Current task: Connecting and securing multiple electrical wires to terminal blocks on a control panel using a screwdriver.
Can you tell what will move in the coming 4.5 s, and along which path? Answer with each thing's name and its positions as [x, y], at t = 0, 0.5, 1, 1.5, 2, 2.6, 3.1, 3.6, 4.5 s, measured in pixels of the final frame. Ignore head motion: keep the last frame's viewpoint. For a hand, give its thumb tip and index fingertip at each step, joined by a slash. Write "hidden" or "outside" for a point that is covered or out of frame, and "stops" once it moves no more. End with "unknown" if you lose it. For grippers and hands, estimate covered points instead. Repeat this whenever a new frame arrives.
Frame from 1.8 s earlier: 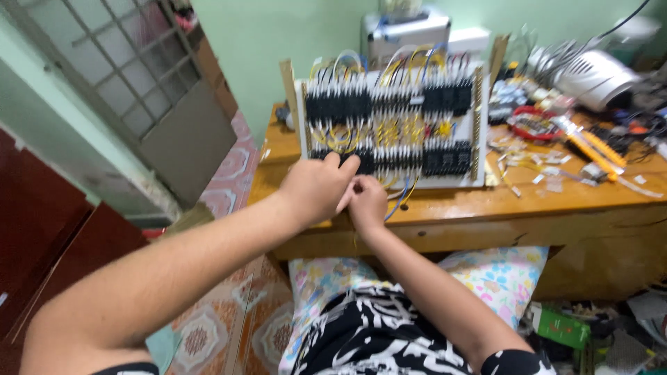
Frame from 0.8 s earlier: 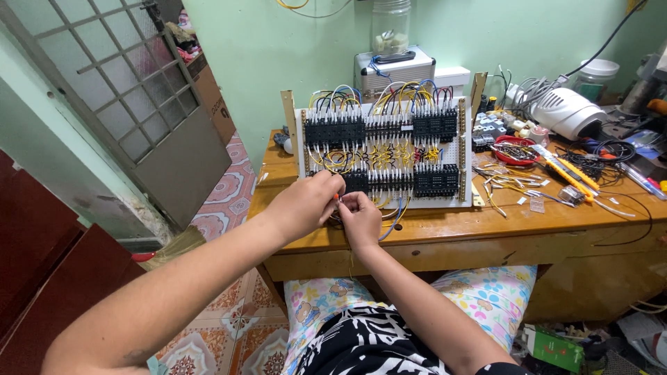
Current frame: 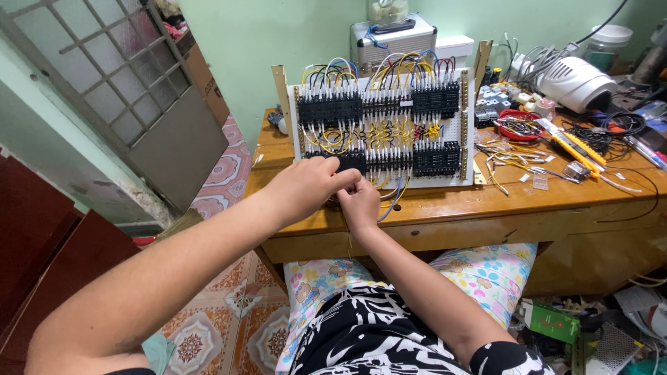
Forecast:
orange and blue screwdriver: hidden hidden hidden hidden hidden hidden [276, 127] [273, 109] [279, 153]
thin yellow wire: [348, 231] [342, 231] [344, 230] [344, 231] [344, 234] [345, 233] [348, 230] [340, 202] [340, 212]
left hand: [333, 182]/[354, 175] [338, 191]/[349, 179] [341, 192]/[354, 176] [338, 194]/[345, 169] [340, 189]/[344, 156] [336, 182]/[335, 158] [246, 129]/[263, 130] [252, 121]/[266, 116] [251, 140]/[259, 144]

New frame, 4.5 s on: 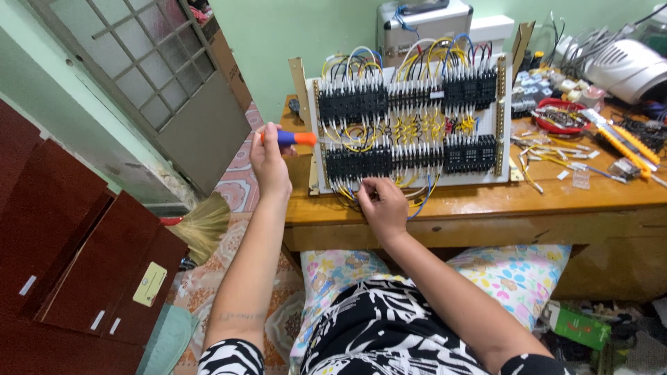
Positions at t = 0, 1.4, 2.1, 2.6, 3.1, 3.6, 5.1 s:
orange and blue screwdriver: [299, 139] [341, 194] [354, 195] [357, 191] [359, 190] [356, 191] [353, 195]
left hand: [271, 124]/[280, 129] [352, 200]/[336, 190] [361, 203]/[359, 182] [361, 205]/[356, 191] [362, 204]/[360, 192] [367, 207]/[365, 194] [356, 207]/[358, 186]

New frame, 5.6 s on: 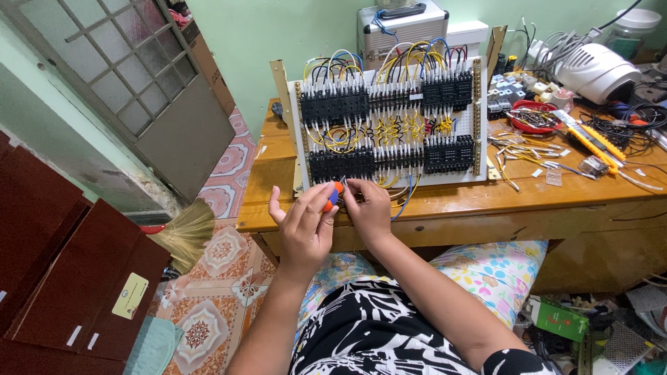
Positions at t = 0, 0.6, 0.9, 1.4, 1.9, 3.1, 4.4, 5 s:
orange and blue screwdriver: [333, 195] [337, 192] [339, 190] [336, 184] hidden [340, 180] [345, 189] [343, 185]
left hand: [337, 208]/[336, 186] [357, 207]/[359, 188] [351, 204]/[362, 174] [338, 196]/[350, 182] [344, 184]/[344, 170] [349, 189]/[345, 165] [354, 196]/[347, 163] [346, 191]/[341, 174]

